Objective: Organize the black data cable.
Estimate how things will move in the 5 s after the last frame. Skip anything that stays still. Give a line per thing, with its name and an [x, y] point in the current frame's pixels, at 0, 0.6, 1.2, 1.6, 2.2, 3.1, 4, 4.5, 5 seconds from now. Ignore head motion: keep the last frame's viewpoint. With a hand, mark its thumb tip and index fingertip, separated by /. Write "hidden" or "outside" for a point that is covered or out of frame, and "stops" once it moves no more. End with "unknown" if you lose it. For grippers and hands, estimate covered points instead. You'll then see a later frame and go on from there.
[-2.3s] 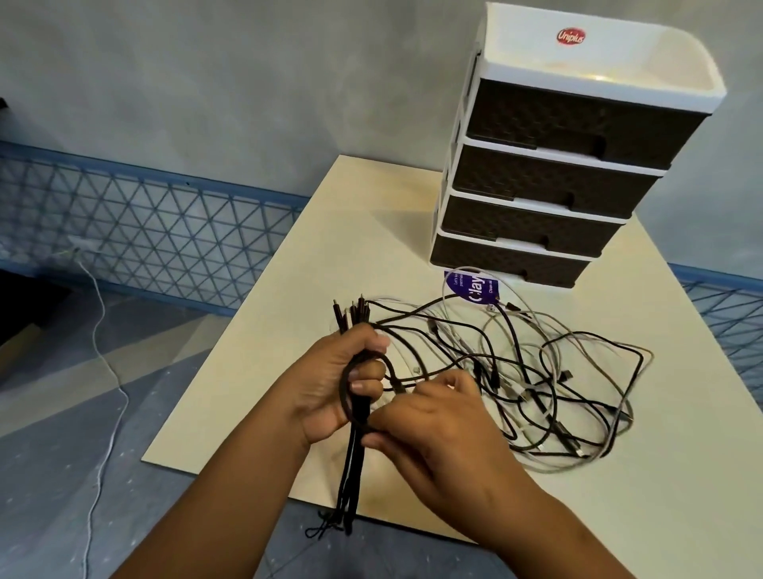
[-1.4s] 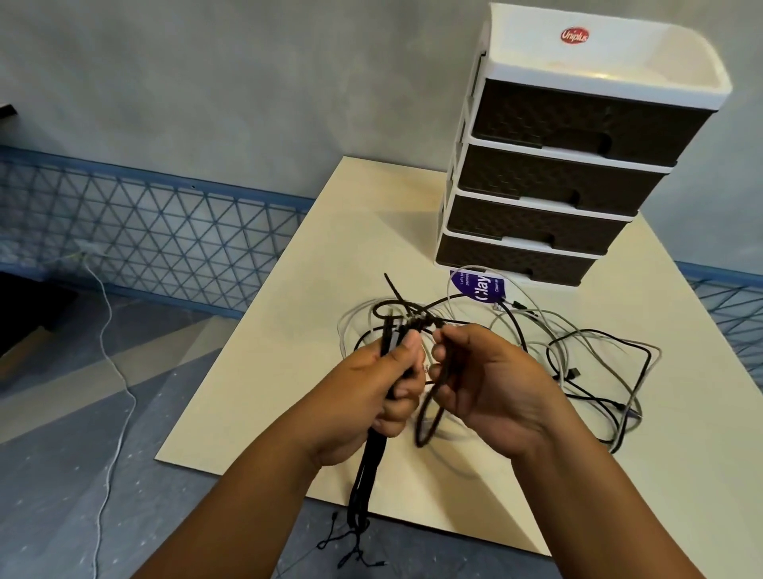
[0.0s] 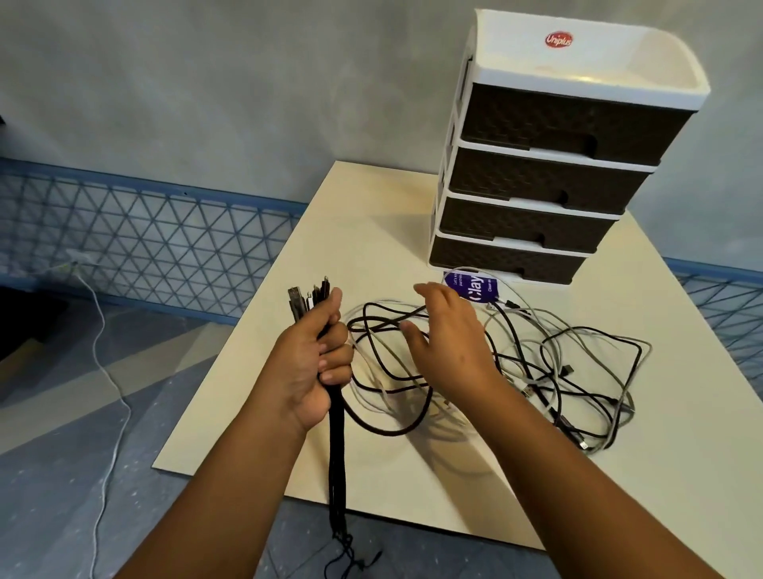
bundle of black cables: [335, 412] [328, 423] [322, 430] [332, 418] [350, 410] [332, 529] outside outside outside
thick black cable: [405, 427] [391, 421] [382, 305] [384, 209] [404, 206] [475, 242] outside hidden hidden
left hand: [338, 290]/[332, 321] [362, 329]/[351, 351] [366, 334]/[343, 362] [365, 317]/[358, 340] [384, 305]/[386, 321] [395, 400]/[368, 425] outside unknown
right hand: [403, 318]/[415, 287] [381, 340]/[370, 333] [427, 323]/[432, 321] [453, 220]/[445, 237] [418, 210]/[405, 236] [562, 248]/[527, 287] outside outside outside

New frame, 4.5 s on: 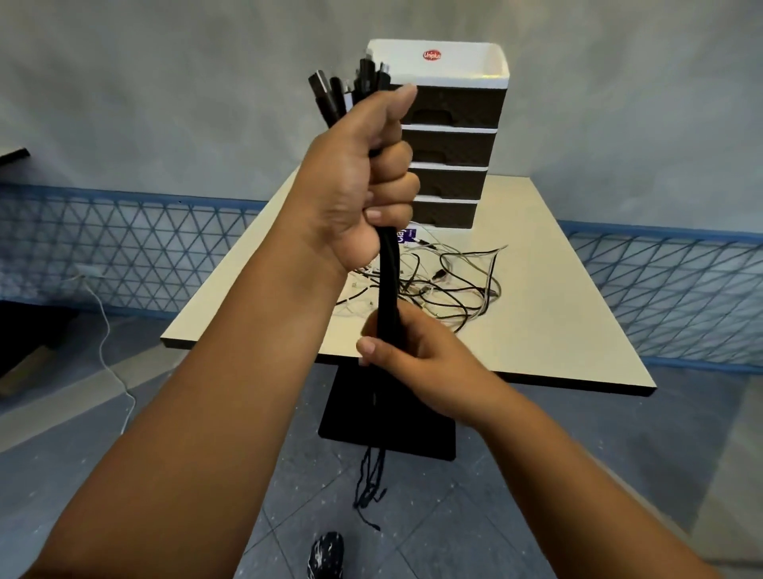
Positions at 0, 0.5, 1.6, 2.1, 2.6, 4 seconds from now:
bundle of black cables: [389, 275] [378, 253] [327, 229] [339, 228] [339, 235] [323, 233]
black braided cable: hidden hidden hidden [390, 282] [412, 222] [363, 245]
left hand: [410, 99]/[364, 143] [374, 78]/[340, 125] [332, 128]/[311, 152] [341, 147]/[326, 163] [337, 158]/[325, 173] [287, 133]/[296, 152]
right hand: [359, 340]/[363, 341] [405, 394]/[400, 419] [368, 277]/[366, 281] [387, 271]/[392, 273] [410, 150]/[410, 155] [377, 277]/[374, 276]

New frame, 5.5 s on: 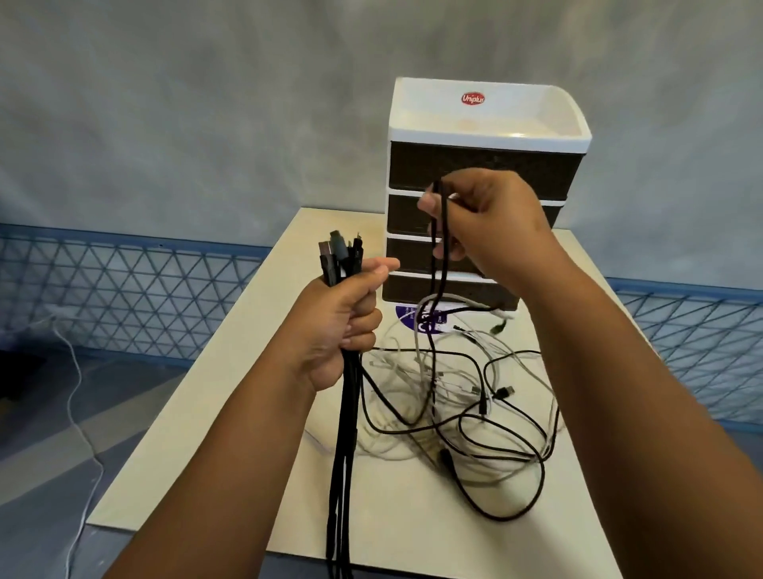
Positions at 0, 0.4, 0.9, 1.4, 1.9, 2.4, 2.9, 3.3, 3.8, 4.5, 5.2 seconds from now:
bundle of black cables: [349, 400] [359, 408] [359, 408] [337, 431] outside outside hidden outside outside [381, 475] [403, 428]
black braided cable: [439, 269] [493, 235] [514, 248] [520, 338] [708, 563] hidden outside hidden hidden hidden hidden
black USB cable: hidden hidden hidden hidden hidden hidden [510, 462] [510, 462] [510, 462] [510, 462] [486, 425]
left hand: [384, 272]/[399, 264] [410, 291]/[412, 298] [383, 265]/[409, 289] [361, 279]/[379, 299] [393, 394]/[425, 425] outside unknown
right hand: [426, 196]/[422, 196] [440, 150]/[430, 158] [449, 178]/[436, 185] [428, 256]/[411, 260] [544, 430]/[509, 419] unknown

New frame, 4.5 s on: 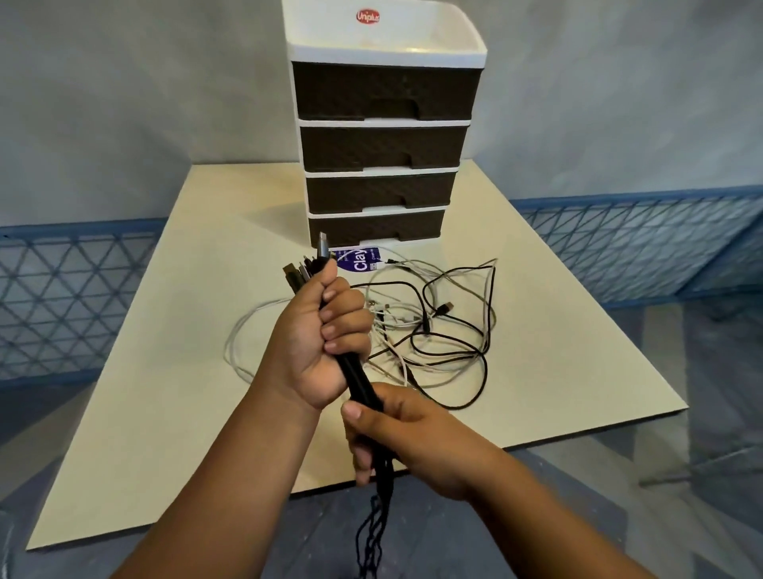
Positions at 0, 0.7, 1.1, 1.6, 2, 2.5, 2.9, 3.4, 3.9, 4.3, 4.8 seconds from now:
bundle of black cables: [361, 388] [370, 345] [362, 350] [365, 344] [355, 351] [336, 358] [329, 360] [311, 359] [291, 373] [272, 376] [318, 401]
black USB cable: [453, 364] [433, 339] [426, 213] [423, 362] [430, 390] [415, 344] [411, 340] [407, 285] [409, 294] [365, 272] [417, 284]
left hand: [340, 264]/[331, 298] [344, 233]/[335, 270] [320, 223]/[320, 261] [349, 217]/[351, 239] [311, 222]/[332, 251] [258, 225]/[281, 260] [254, 233]/[275, 265] [270, 232]/[297, 241] [272, 233]/[275, 275] [209, 215]/[221, 265] [234, 214]/[255, 280]
right hand: [343, 406]/[353, 436] [431, 291]/[411, 288] [471, 116]/[450, 112] [369, 245]/[348, 222] [348, 276]/[359, 275] [418, 326]/[400, 314] [385, 320]/[371, 301] [343, 203]/[333, 205] [338, 339]/[339, 341] [364, 391]/[360, 380] [360, 345]/[350, 355]

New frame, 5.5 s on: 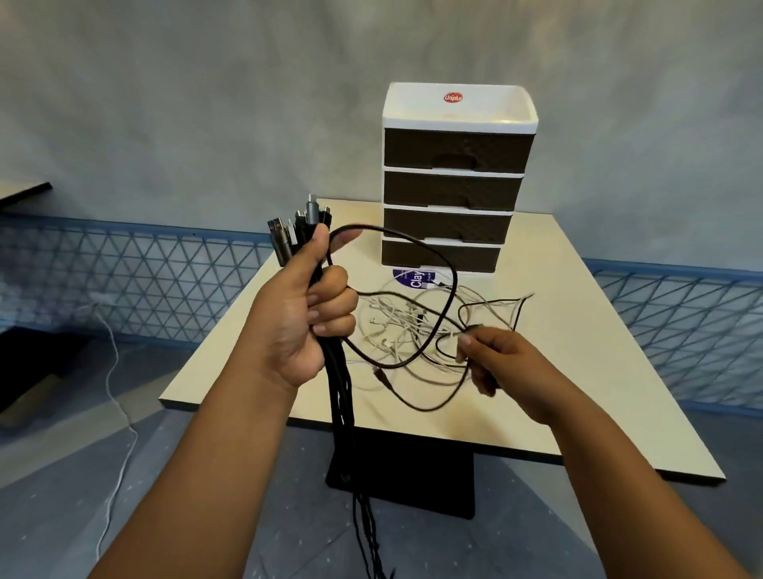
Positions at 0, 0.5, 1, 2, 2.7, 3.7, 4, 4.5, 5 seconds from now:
bundle of black cables: [337, 376] [361, 386] [399, 351] [418, 302] [454, 207] [446, 143] [436, 180] [433, 180] [426, 228]
black USB cable: [441, 322] [447, 503] [451, 376] [443, 416] hidden hidden hidden hidden hidden
left hand: [323, 228]/[361, 232] [332, 203]/[321, 251] [401, 166]/[381, 230] [413, 119]/[384, 163] outside/[466, 15] outside outside outside outside/[399, 17]
right hand: [460, 337]/[459, 362] [480, 510]/[493, 522] [448, 350]/[470, 363] [405, 374]/[404, 376] [435, 263]/[428, 268] [412, 310]/[404, 325] [399, 377]/[399, 368] [414, 360]/[415, 372] [463, 406]/[448, 378]

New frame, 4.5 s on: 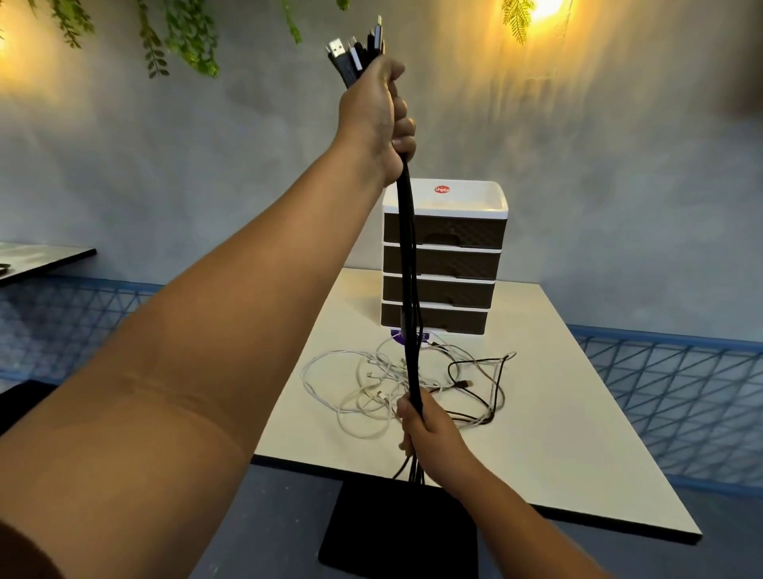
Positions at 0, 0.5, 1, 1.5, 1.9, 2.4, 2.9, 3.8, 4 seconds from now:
bundle of black cables: [409, 257] [408, 292] [401, 300] [405, 304] [405, 300] [405, 299] [410, 302] [400, 316] [405, 312]
thin black USB cable: [479, 384] [479, 384] [437, 318] [407, 266] [415, 260] [395, 255] [397, 241] [420, 251] [415, 241]
left hand: [401, 81]/[380, 96] [397, 140]/[385, 154] [393, 184]/[387, 194] [407, 216]/[393, 225] [418, 218]/[414, 233] [425, 235]/[429, 243] [417, 236]/[417, 246] [444, 251]/[449, 284] [445, 257]/[436, 278]
right hand: [400, 402]/[399, 413] [447, 451]/[434, 426] [431, 399]/[437, 404] [443, 307]/[439, 322] [446, 250]/[439, 243] [414, 272]/[407, 268] [414, 289]/[413, 292] [450, 244]/[445, 239] [432, 256]/[425, 245]

